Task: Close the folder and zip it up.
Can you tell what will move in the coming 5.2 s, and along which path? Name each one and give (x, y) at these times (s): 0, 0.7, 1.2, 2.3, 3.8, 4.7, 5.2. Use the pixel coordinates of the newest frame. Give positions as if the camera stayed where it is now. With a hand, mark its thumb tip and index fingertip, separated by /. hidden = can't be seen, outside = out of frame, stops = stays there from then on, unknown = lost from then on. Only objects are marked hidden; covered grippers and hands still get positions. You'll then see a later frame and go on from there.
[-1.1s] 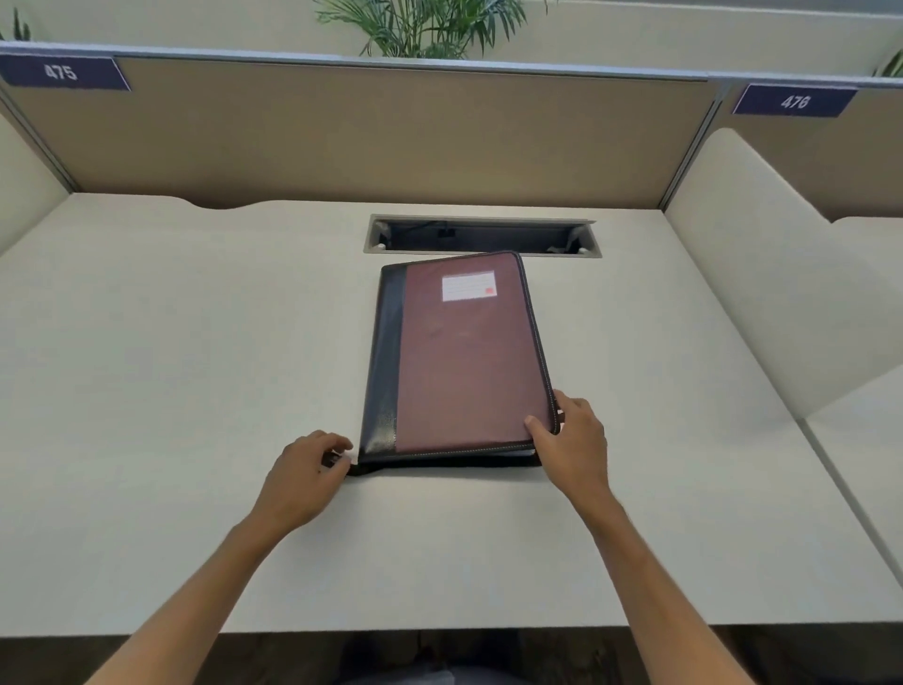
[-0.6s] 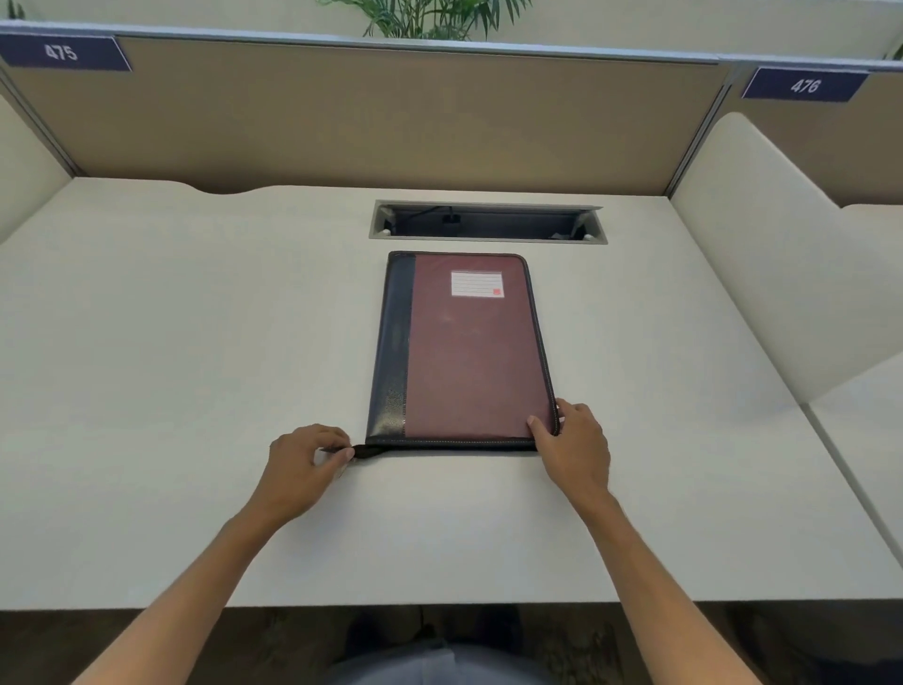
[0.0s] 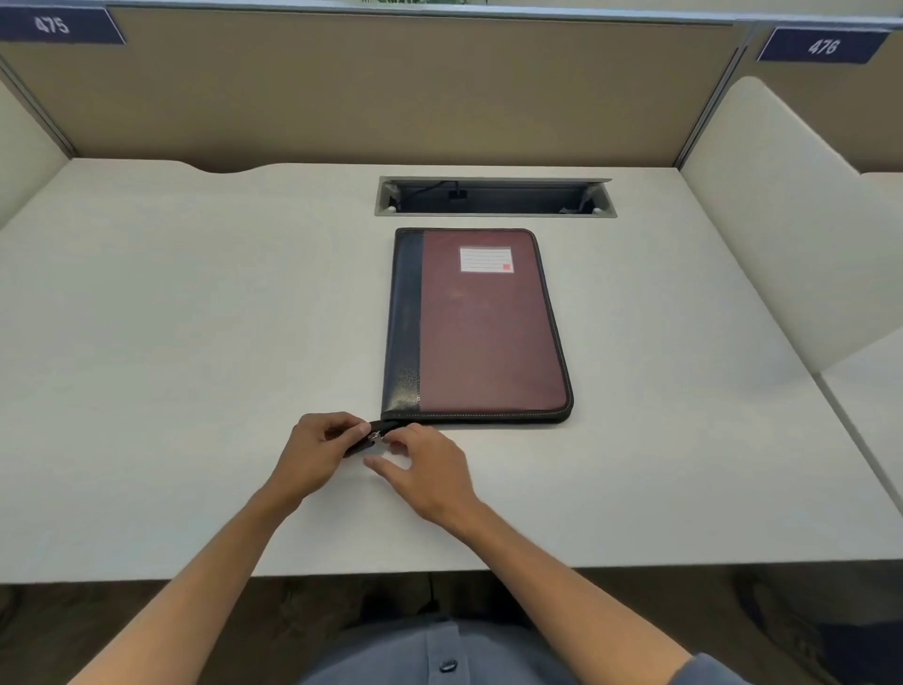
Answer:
maroon and black zip folder: (473, 322) (476, 324) (478, 325) (481, 326) (471, 335) (463, 348) (459, 352)
left hand: (367, 426)/(374, 436) (359, 429)/(366, 428) (356, 424)/(363, 422) (501, 429)/(531, 396) (515, 444)/(533, 417) (546, 235)/(533, 239) (539, 236)/(532, 233)
right hand: (364, 454)/(381, 437) (426, 435)/(435, 445) (527, 436)/(536, 448) (585, 419)/(589, 432) (558, 247)/(554, 254) (550, 236)/(549, 229) (549, 239)/(545, 248)

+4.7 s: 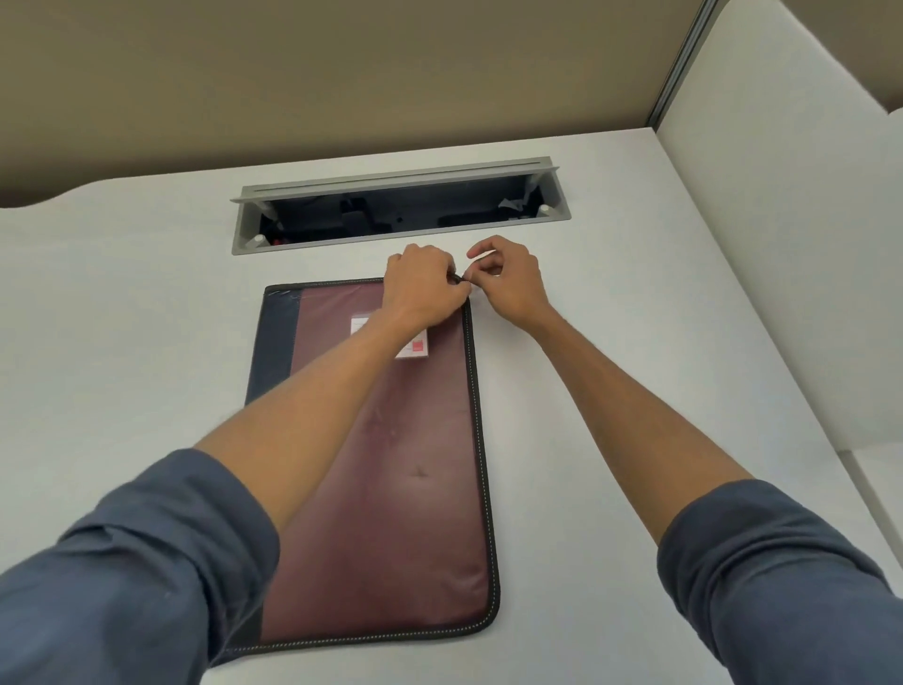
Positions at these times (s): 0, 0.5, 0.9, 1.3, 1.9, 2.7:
maroon and black zip folder: (364, 449) (360, 454) (359, 450) (362, 453) (359, 455) (363, 425)
left hand: (466, 275)/(450, 275) (460, 268)/(451, 264) (392, 272)/(388, 264) (295, 275)/(282, 268) (284, 422)/(262, 370) (303, 459)/(275, 404)
right hand: (473, 271)/(472, 259) (471, 277)/(468, 286) (455, 289)/(463, 302) (454, 291)/(462, 302) (418, 414)/(459, 362) (402, 434)/(446, 366)

